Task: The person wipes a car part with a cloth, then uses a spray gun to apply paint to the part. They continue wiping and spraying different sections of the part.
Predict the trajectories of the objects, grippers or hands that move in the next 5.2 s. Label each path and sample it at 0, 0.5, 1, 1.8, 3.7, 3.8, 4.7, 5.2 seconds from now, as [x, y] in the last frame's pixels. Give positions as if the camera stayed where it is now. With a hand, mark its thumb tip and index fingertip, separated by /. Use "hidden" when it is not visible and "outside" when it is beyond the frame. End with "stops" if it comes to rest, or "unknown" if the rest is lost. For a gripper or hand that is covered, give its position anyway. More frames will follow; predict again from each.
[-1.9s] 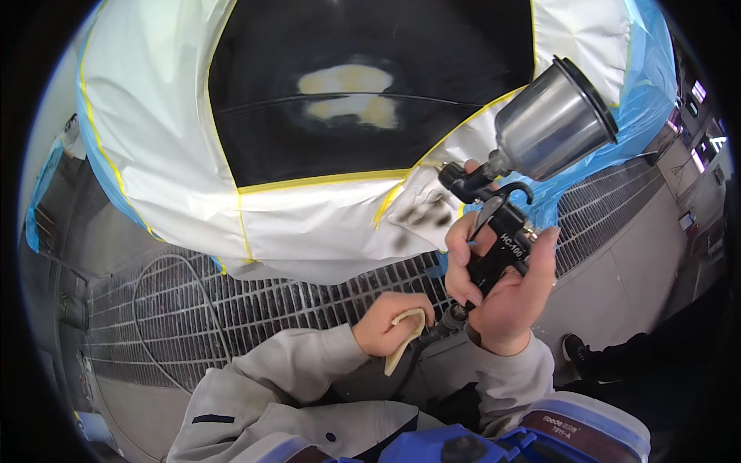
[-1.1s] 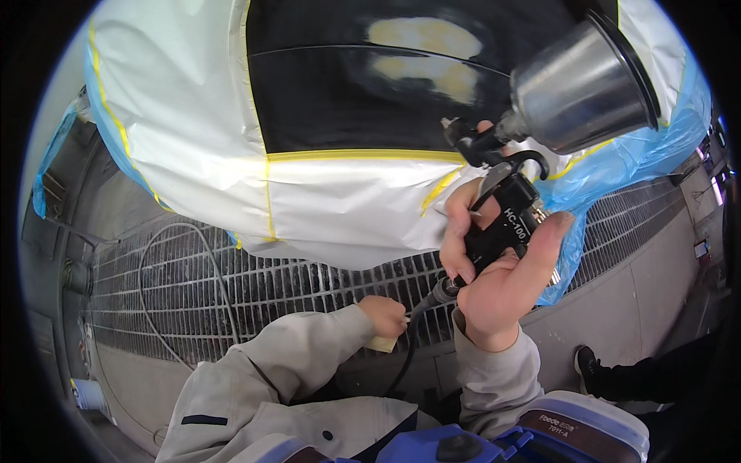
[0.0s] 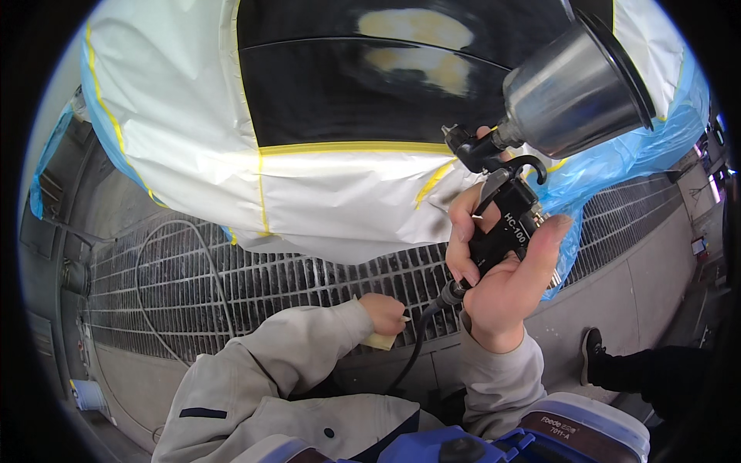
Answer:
black spray gun with metal cup and air hose: [512, 160] [530, 188] [596, 247] [606, 258] [518, 191] [546, 220] [469, 247] [464, 248]
pale yellow cloth: [381, 338] [397, 300] [459, 286] [487, 302] [441, 288] [451, 315] [429, 363] [430, 364]
left hand: [399, 326]/[389, 323] [424, 264]/[410, 262] [513, 274]/[524, 223] [526, 280]/[532, 241] [473, 252]/[476, 228] [472, 286]/[474, 282] [448, 329]/[456, 331] [449, 329]/[457, 335]
right hand: [572, 210]/[485, 217] [565, 227]/[492, 197] [632, 268]/[554, 202] [630, 281]/[561, 204] [571, 232]/[498, 200] [587, 244]/[524, 227] [491, 255]/[451, 270] [483, 258]/[452, 255]

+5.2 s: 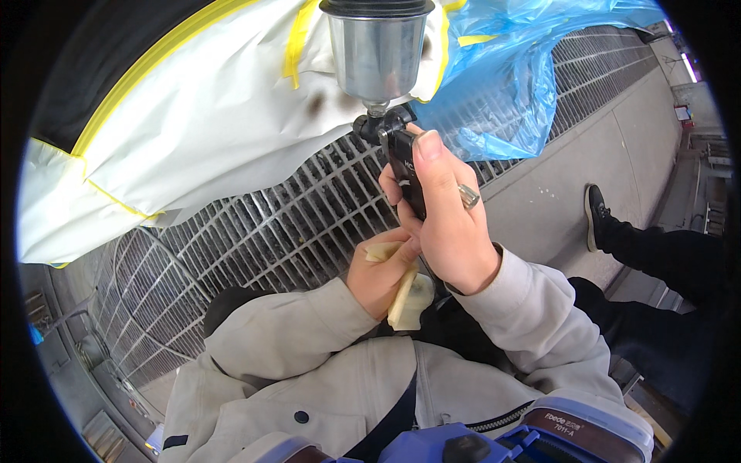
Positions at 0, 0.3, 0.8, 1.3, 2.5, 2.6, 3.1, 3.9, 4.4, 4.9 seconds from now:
black spray gun with metal cup and air hose: [388, 122] [396, 125] [408, 131] [449, 122] hidden hidden hidden hidden hidden hidden
pale yellow cloth: [404, 289] [410, 292] [412, 291] [411, 280] [380, 260] [377, 262] [376, 259] [378, 259] [377, 263] [382, 268]
left hand: [416, 238]/[431, 238] [423, 240]/[437, 236] [430, 243]/[442, 239] [437, 240]/[446, 232] [432, 257]/[435, 233] [429, 260]/[426, 236] [426, 250]/[413, 239] [421, 248]/[408, 236] [423, 249]/[406, 239] [427, 254]/[415, 243]
right hand: [424, 131]/[377, 137] [435, 141]/[387, 134] [455, 149]/[398, 130] [491, 147]/[418, 118] unknown

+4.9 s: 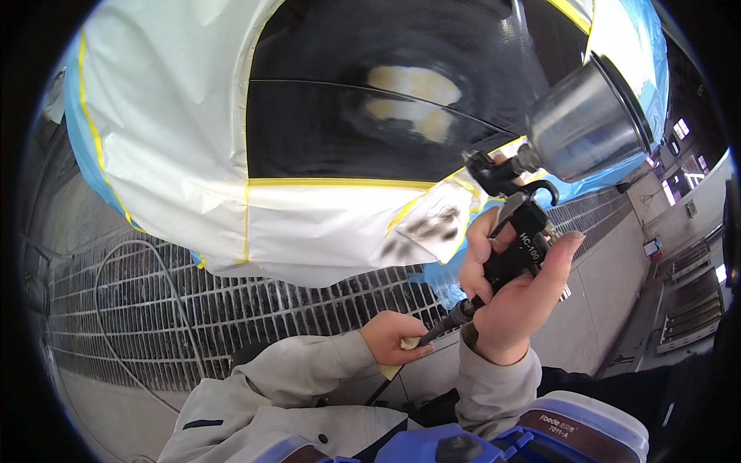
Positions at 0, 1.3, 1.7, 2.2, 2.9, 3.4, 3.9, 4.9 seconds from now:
black spray gun with metal cup and air hose: [528, 179] [526, 190] [541, 194] [547, 204] [544, 207] [559, 209] [546, 210] [525, 219]
right hand: [583, 233]/[495, 228] [581, 236]/[498, 242] [585, 240]/[511, 244] [587, 250]/[513, 249] [594, 246]/[512, 228] [596, 252]/[525, 230] [591, 253]/[513, 229] [575, 255]/[501, 217]

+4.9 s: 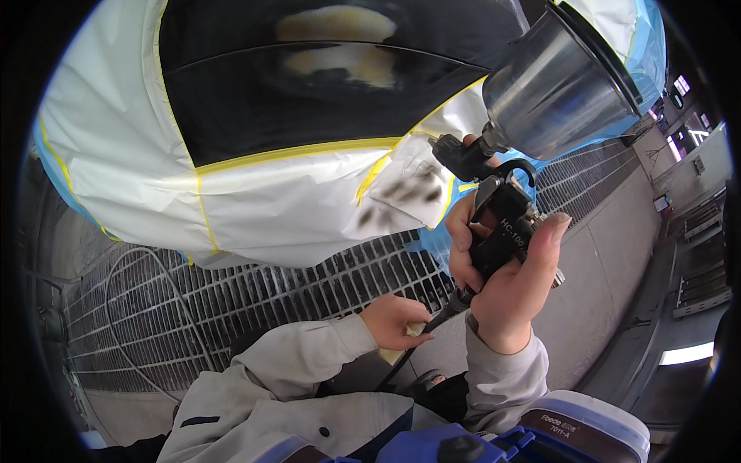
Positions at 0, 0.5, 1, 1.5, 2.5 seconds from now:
black spray gun with metal cup and air hose: [500, 166] [525, 161] [526, 164] [526, 166] [518, 164]
right hand: [573, 209]/[473, 167] [578, 204]/[490, 180] [579, 208]/[492, 184] [588, 222]/[489, 173] [579, 220]/[483, 207]

